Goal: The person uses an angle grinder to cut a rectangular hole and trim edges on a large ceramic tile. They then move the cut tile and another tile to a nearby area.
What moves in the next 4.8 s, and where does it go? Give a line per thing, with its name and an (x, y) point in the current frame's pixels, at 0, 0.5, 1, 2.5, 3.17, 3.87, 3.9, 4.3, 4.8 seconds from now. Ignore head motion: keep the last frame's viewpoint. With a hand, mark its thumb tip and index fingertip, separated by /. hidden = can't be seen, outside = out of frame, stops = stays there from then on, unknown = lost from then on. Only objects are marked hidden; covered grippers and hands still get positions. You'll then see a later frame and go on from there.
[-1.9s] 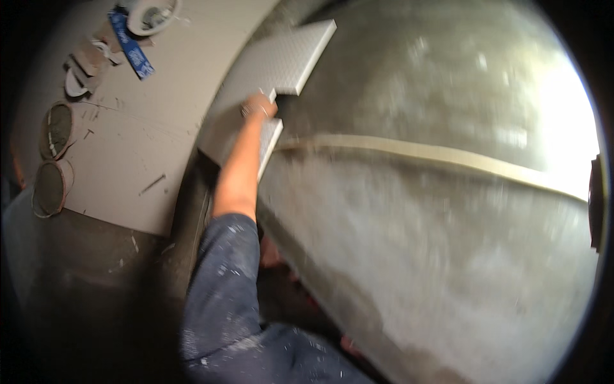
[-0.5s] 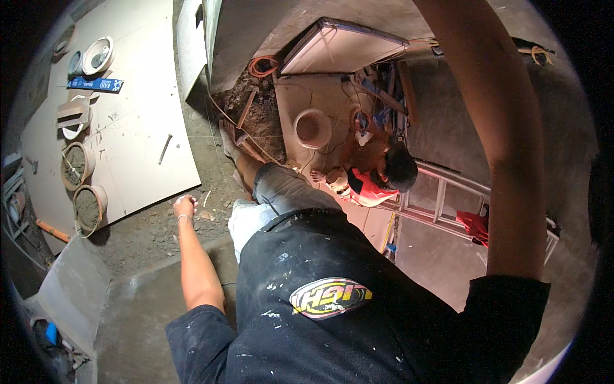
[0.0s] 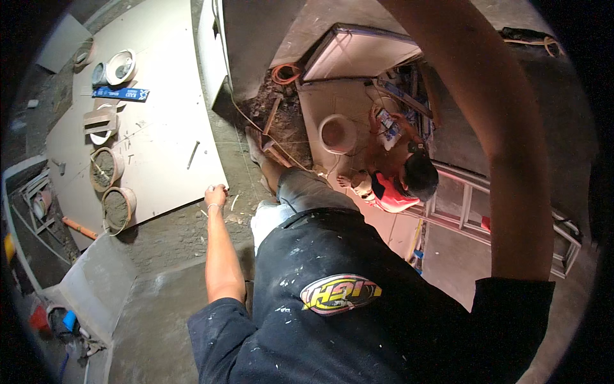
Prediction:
left hand: (221, 185)/(222, 188) (221, 201)/(221, 203) (245, 229)/(245, 231) (231, 227)/(236, 228) (237, 239)/(230, 251) (215, 207)/(198, 211) (215, 201)/(197, 204) (233, 169)/(236, 169) (263, 148)/(264, 148)

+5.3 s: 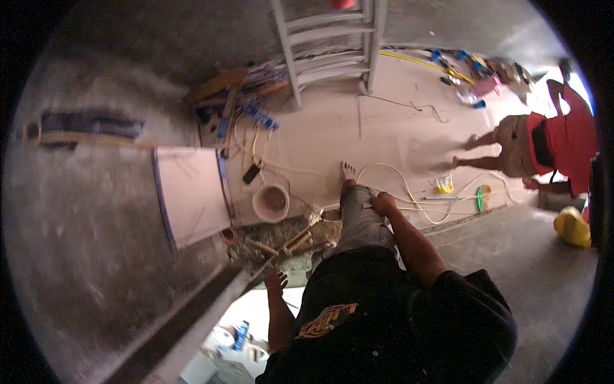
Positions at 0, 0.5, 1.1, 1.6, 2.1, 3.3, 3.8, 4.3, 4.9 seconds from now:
left hand: (274, 269)/(277, 268) (289, 125)/(288, 125) (357, 87)/(355, 89) (432, 87)/(431, 88) (474, 93)/(472, 95) (528, 99)/(526, 101) (546, 92)/(545, 92) (551, 95)/(551, 95) (554, 90)/(552, 89)
right hand: (370, 202)/(376, 201) (435, 189)/(434, 192) (404, 222)/(401, 224) (443, 205)/(439, 207) (505, 189)/(504, 189) (560, 165)/(560, 165) (554, 153)/(553, 154) (574, 151)/(573, 151) (568, 137)/(567, 138)

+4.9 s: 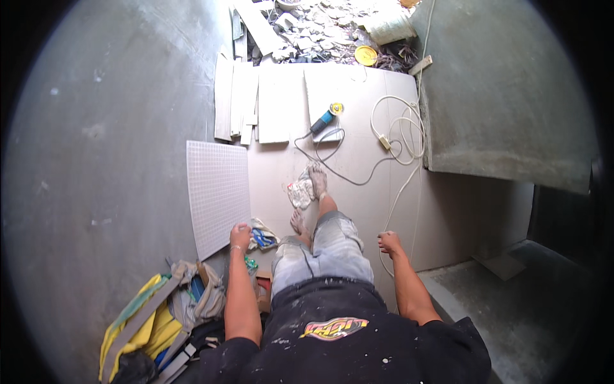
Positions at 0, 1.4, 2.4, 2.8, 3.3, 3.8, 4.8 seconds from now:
blue angle grinder: (326, 118) (330, 118) (370, 139) hidden hidden hidden hidden
large uncut beige ceramic tile: (219, 195) (219, 195) (219, 195) (219, 195) (203, 195) (235, 199) (290, 192)
left hand: (248, 227)/(246, 224) (310, 139)/(312, 136) (223, 166)/(220, 161) (196, 204)/(184, 210) (193, 204)/(184, 212) (253, 281)/(253, 282) (266, 258)/(263, 259)
right hand: (378, 234)/(378, 236) (325, 130)/(339, 125) (365, 148)/(373, 143) (352, 123)/(362, 120) (307, 108)/(315, 100) (232, 153)/(226, 133) (277, 122)/(270, 117)

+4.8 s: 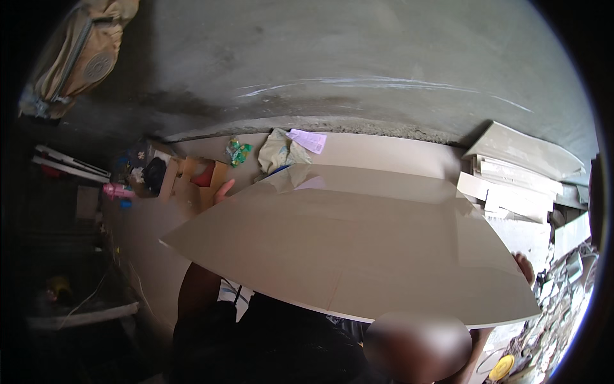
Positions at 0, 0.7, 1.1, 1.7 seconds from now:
large uncut beige ceramic tile: (355, 245) (364, 235) (363, 216) (500, 171)
left hand: (238, 188)/(241, 181) (283, 176)/(284, 183) (272, 168)/(270, 181) (380, 98)/(395, 122)
right hand: (506, 282)/(514, 264) (513, 295)/(481, 281) (520, 323)/(501, 308) unknown

